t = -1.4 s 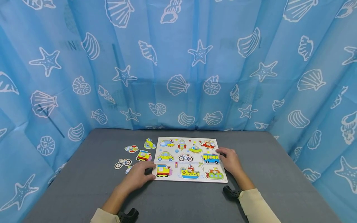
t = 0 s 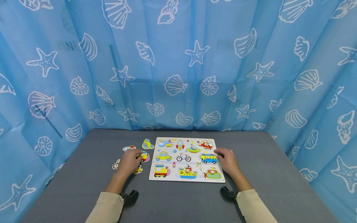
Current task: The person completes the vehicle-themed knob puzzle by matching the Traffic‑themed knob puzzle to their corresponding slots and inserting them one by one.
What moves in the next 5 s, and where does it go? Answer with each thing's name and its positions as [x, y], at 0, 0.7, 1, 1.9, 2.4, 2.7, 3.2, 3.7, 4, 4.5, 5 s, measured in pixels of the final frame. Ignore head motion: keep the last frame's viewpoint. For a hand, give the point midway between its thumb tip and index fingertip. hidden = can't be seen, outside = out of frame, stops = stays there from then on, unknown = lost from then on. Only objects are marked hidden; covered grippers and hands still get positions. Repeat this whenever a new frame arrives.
yellow and red train puzzle piece: [143, 156] [143, 157] [146, 158] [160, 170] stops
left hand: [146, 155] [146, 156] [149, 158] [162, 168] [165, 170] [165, 171] [164, 168] [151, 158] [142, 154] [135, 149] [132, 148]

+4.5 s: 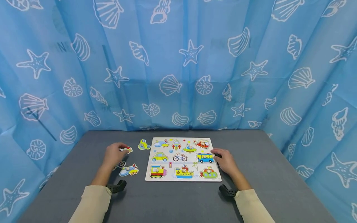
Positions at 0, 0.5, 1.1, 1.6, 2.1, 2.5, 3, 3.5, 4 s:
rocket puzzle piece: [127, 149] [127, 150] [127, 150] [128, 150] [130, 147] [136, 146] [146, 145] [156, 146] [165, 149]
left hand: [131, 150] [128, 149] [128, 150] [130, 149] [133, 146] [138, 144] [150, 143] [160, 144] [170, 146]

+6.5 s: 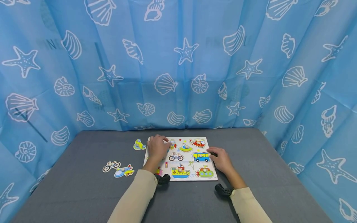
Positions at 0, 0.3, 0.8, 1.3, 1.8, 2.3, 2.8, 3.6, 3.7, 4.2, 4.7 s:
yellow car puzzle piece: [139, 146] [139, 146] [139, 145] [139, 145] [140, 144] [139, 145] [141, 145] [146, 145] [147, 146] [153, 153] [155, 157]
left hand: [172, 142] [166, 141] [153, 142] [144, 143] [141, 145] [141, 145] [142, 144] [146, 144] [147, 144] [155, 149] [159, 154]

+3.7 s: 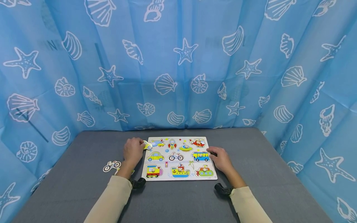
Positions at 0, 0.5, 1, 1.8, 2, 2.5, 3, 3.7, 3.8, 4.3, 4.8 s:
yellow car puzzle piece: [147, 146] [153, 152] [155, 156] stops
blue and yellow airplane puzzle piece: [123, 172] [123, 172] [123, 172] [123, 172] [123, 172] [123, 172] [123, 172] [128, 171] [128, 171] [128, 170] [130, 166]
left hand: [147, 144] [155, 149] [159, 154] [161, 155] [161, 154] [155, 150] [143, 153] [131, 170] [131, 171] [127, 172] [130, 167]

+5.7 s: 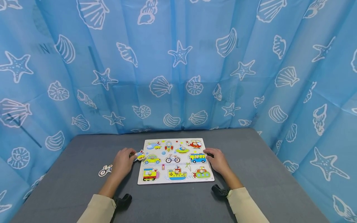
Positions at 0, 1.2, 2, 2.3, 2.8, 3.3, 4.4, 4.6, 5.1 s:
blue and yellow airplane puzzle piece: [139, 156] [152, 146] stops
left hand: [140, 155] [153, 146] [156, 145] [156, 145] [156, 144] [151, 148] [120, 164] [117, 167] [111, 170]

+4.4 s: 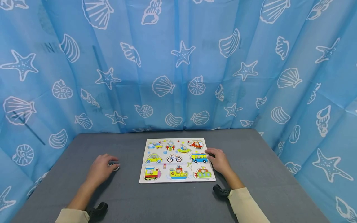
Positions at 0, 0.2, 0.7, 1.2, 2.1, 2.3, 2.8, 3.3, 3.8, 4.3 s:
bicycle puzzle piece: [112, 167] [112, 167] [111, 167] [112, 167] [131, 167] [137, 169] [151, 166] [164, 162] [172, 160] [175, 159]
left hand: [122, 163] [119, 166] [113, 169] [113, 168] [134, 166] [140, 167] [155, 165] [167, 161] [175, 159] [177, 157]

